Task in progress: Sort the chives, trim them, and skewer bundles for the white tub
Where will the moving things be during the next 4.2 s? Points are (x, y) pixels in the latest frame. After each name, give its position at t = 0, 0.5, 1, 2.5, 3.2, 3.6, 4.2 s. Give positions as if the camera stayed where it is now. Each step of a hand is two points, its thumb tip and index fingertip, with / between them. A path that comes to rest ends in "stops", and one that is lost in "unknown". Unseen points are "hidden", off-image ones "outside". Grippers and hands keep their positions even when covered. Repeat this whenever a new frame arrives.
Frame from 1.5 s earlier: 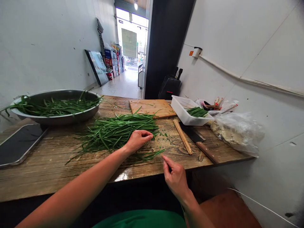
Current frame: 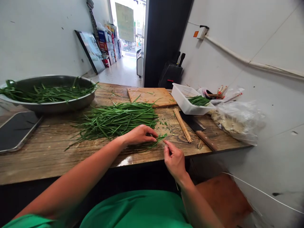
left hand: (157, 140)/(159, 138) (155, 127)/(156, 126) (153, 125)/(154, 125) (151, 133)/(146, 131) (146, 117)/(145, 118) (126, 103)/(126, 103) (149, 124)/(149, 124)

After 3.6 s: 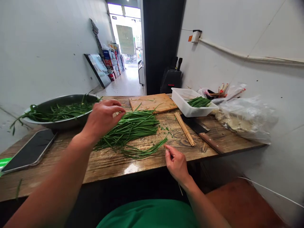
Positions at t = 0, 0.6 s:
left hand: (125, 114)/(126, 114) (149, 131)/(150, 131)

